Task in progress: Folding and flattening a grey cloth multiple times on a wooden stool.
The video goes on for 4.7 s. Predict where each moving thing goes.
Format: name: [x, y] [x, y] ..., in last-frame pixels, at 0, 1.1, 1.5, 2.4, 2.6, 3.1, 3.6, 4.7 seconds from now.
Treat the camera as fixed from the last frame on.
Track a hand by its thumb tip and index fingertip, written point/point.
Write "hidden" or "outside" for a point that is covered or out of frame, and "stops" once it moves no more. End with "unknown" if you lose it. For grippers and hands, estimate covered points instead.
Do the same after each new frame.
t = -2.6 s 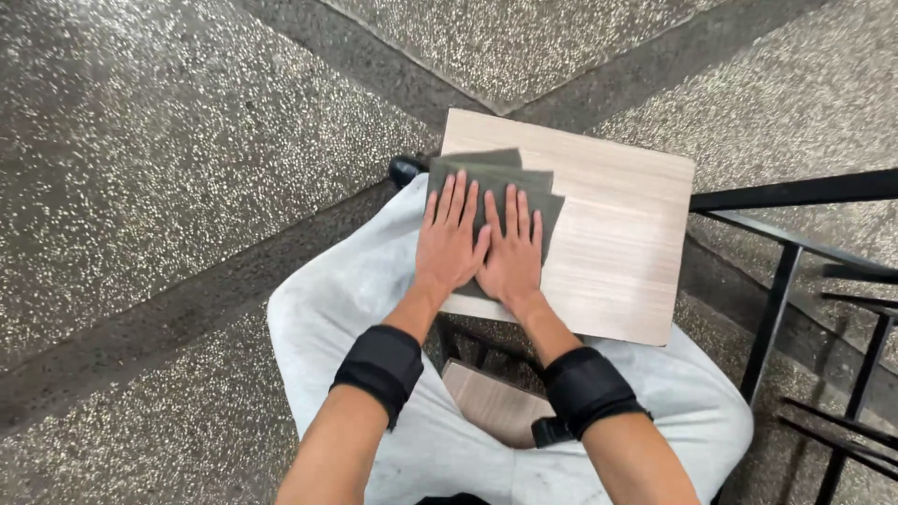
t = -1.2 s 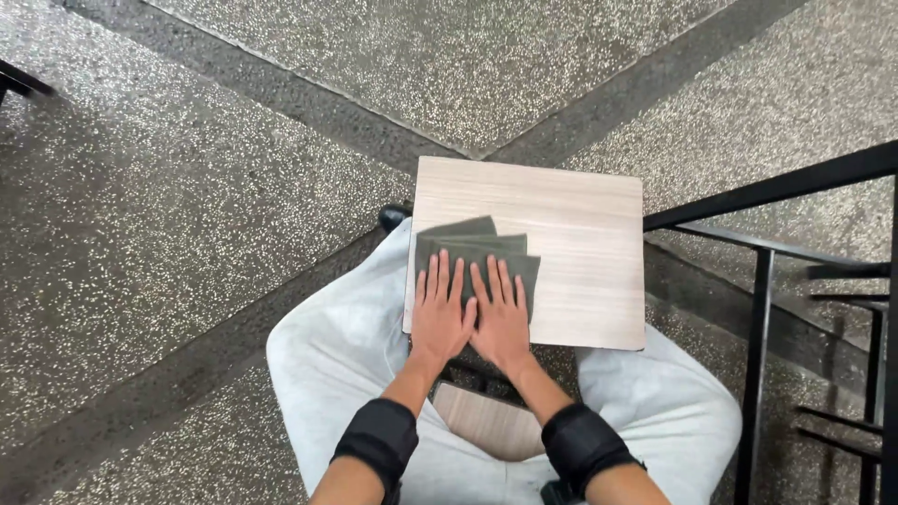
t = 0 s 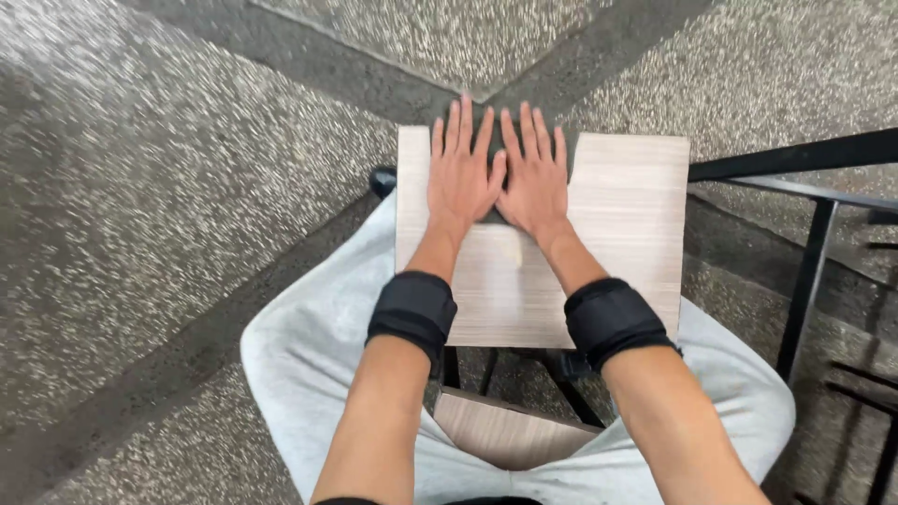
grey-green cloth: [501, 168] [528, 226] [545, 168] [572, 302] [573, 294] [607, 179] [628, 160] [592, 269]
left hand: [501, 154]/[489, 108] [537, 245]/[519, 196] [556, 138]/[541, 95] [574, 343]/[558, 296] [565, 316]/[559, 273] [597, 178]/[591, 134] [612, 136]/[603, 97] [573, 277]/[577, 235]
right hand: [495, 161]/[506, 112] [529, 252]/[532, 203] [544, 148]/[552, 102] [568, 358]/[580, 308] [564, 326]/[585, 286] [604, 187]/[621, 143] [624, 149]/[639, 103] [577, 288]/[597, 246]

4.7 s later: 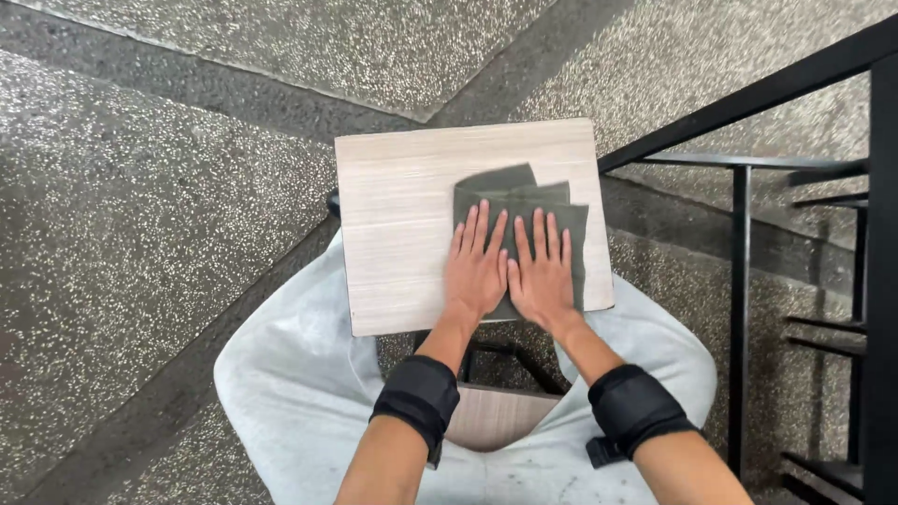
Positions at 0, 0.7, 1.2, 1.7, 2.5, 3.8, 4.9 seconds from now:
grey-green cloth: [521, 241] [515, 141] [489, 229] [458, 254] [450, 144] [397, 166] [408, 259]
left hand: [505, 251]/[502, 212] [498, 113]/[489, 80] [469, 245]/[465, 205] [464, 265]/[449, 227] [449, 109]/[436, 82] [396, 159]/[380, 119] [415, 279]/[398, 242]
right hand: [511, 261]/[522, 220] [508, 123]/[515, 83] [475, 254]/[492, 213] [468, 269]/[476, 235] [455, 110]/[457, 87] [399, 160]/[397, 122] [417, 281]/[415, 245]

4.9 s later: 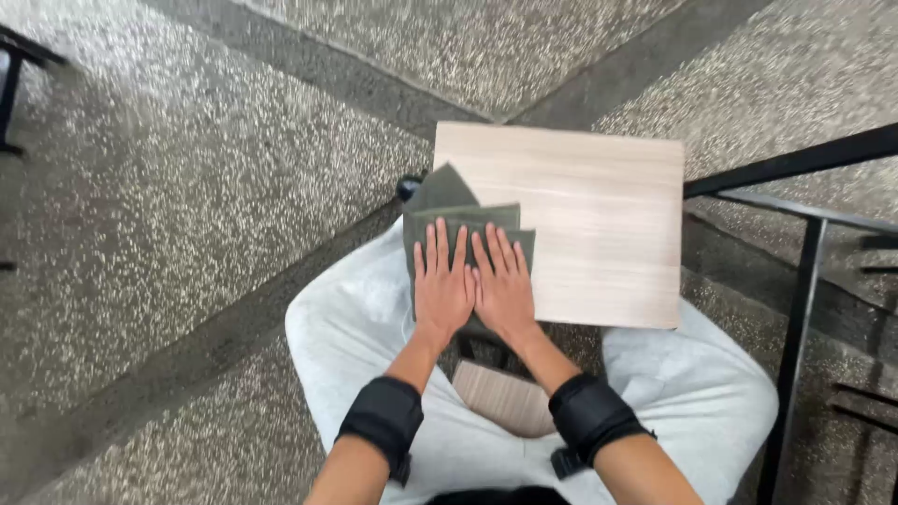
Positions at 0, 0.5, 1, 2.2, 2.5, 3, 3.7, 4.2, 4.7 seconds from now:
grey-green cloth: [467, 250] [475, 205] [480, 147] [535, 260] [559, 184] [583, 160] [596, 268] [632, 174] [646, 141]
left hand: [469, 270]/[461, 231] [480, 206]/[469, 165] [485, 115]/[478, 89] [526, 257]/[521, 218] [549, 177]/[542, 138] [569, 131]/[556, 100] [589, 277]/[581, 236] [629, 172]/[619, 130] [644, 120]/[635, 87]
right hand: [472, 273]/[476, 237] [484, 208]/[481, 168] [493, 115]/[492, 97] [533, 265]/[557, 232] [559, 185]/[579, 148] [577, 136]/[592, 107] [597, 290]/[614, 252] [636, 181]/[653, 142] [655, 129]/[669, 91]

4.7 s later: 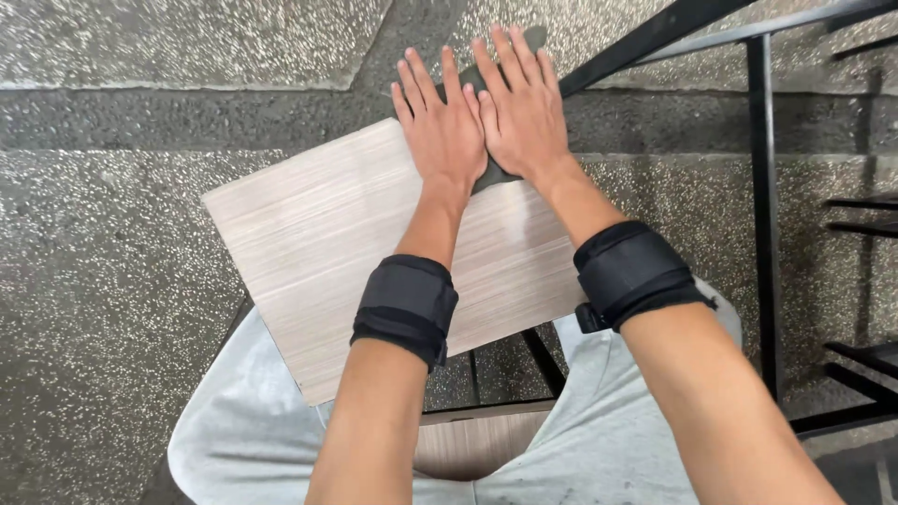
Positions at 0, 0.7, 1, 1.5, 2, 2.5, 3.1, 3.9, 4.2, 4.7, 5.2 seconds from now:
grey-green cloth: [484, 112] [467, 282] [456, 300] [413, 194] [432, 155] [415, 261] [404, 299] [418, 374] [443, 332] [456, 322] [412, 460]
left hand: [471, 86]/[443, 47] [461, 298]/[445, 253] [447, 312]/[425, 270] [413, 200]/[367, 155] [406, 122]/[371, 80] [416, 280]/[389, 233] [406, 306]/[396, 261] [286, 464]/[274, 459] [242, 442]/[228, 433] [290, 436]/[278, 420] outside
right hand: [484, 96]/[479, 40] [468, 309]/[481, 262] [456, 320]/[460, 273] [415, 206]/[407, 156] [408, 125]/[410, 75] [413, 283]/[428, 238] [452, 294]/[468, 243] [564, 264]/[561, 248] [707, 204]/[687, 205] [735, 179]/[734, 162] [496, 458]/[461, 435]

